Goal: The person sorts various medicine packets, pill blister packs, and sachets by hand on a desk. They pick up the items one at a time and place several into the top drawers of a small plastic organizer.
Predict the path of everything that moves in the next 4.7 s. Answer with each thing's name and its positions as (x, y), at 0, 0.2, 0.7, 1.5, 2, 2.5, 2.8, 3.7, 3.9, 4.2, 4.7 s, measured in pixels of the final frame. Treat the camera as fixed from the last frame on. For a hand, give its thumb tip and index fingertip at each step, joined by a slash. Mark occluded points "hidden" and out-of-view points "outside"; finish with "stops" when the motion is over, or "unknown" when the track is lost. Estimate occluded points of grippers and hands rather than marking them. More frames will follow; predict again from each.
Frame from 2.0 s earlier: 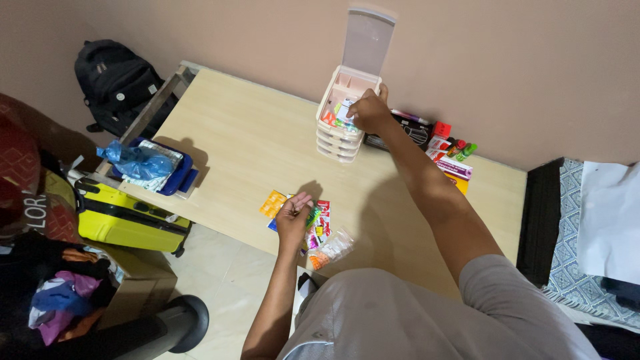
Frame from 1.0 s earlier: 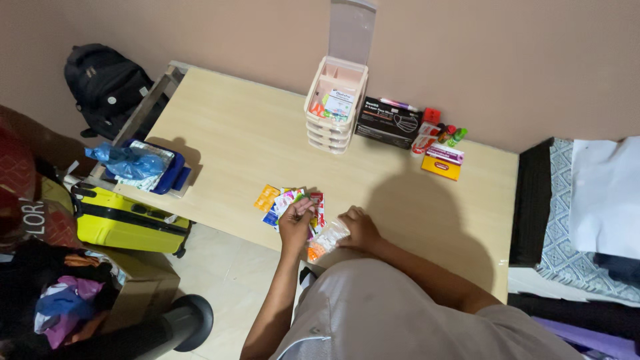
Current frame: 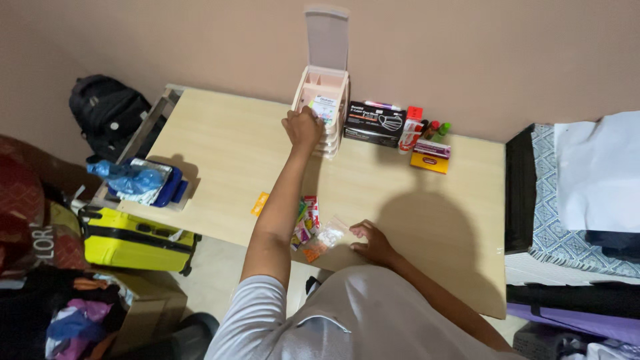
clear zip bag of white pills: (331, 233) (331, 233) (331, 233) (331, 233) (325, 236) (335, 201) (335, 184) (341, 172) (343, 175) (342, 171) (338, 178)
left hand: (319, 122)/(314, 117) (318, 121)/(314, 118) (310, 102)/(309, 97) (312, 94)/(316, 94) (285, 129)/(282, 123) (307, 182)/(305, 172) (332, 183)/(330, 175) (334, 182)/(324, 177) (336, 182)/(335, 172) (334, 181)/(332, 167) (330, 177)/(329, 173)
right hand: (353, 247)/(352, 231) (354, 247)/(352, 233) (353, 243)/(351, 231) (352, 241)/(352, 233) (334, 246)/(330, 228) (343, 204)/(341, 202) (345, 184)/(340, 177) (353, 172)/(358, 160) (351, 176)/(349, 168) (349, 177)/(349, 167) (348, 176)/(346, 172)

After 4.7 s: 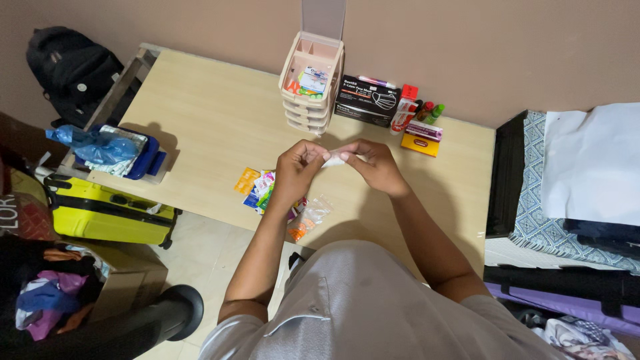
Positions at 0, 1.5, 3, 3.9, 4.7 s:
clear zip bag of white pills: (333, 159) (337, 115) (331, 55) (320, 53) (320, 51)
left hand: (325, 157)/(325, 153) (323, 121)/(320, 105) (293, 134)/(291, 130) (282, 132)/(280, 128) (281, 132)/(279, 129)
right hand: (344, 157)/(342, 152) (348, 109)/(341, 110) (336, 53)/(337, 51) (325, 51)/(326, 51) (328, 45)/(332, 47)

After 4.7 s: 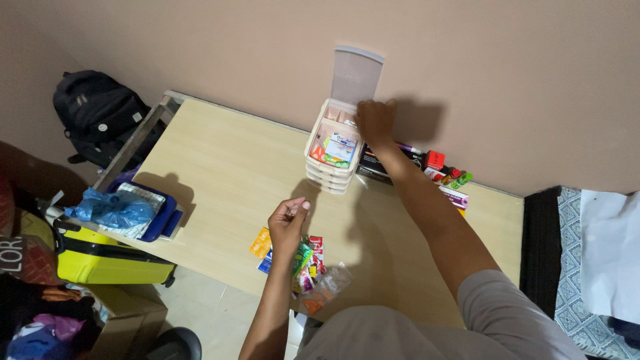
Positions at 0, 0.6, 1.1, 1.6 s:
left hand: (306, 205)/(305, 200) (316, 146)/(310, 136) (321, 138)/(324, 137) (327, 130)/(317, 132)
right hand: (357, 114)/(361, 116) (356, 150)/(362, 151) (390, 208)/(396, 206) (384, 188)/(390, 190)

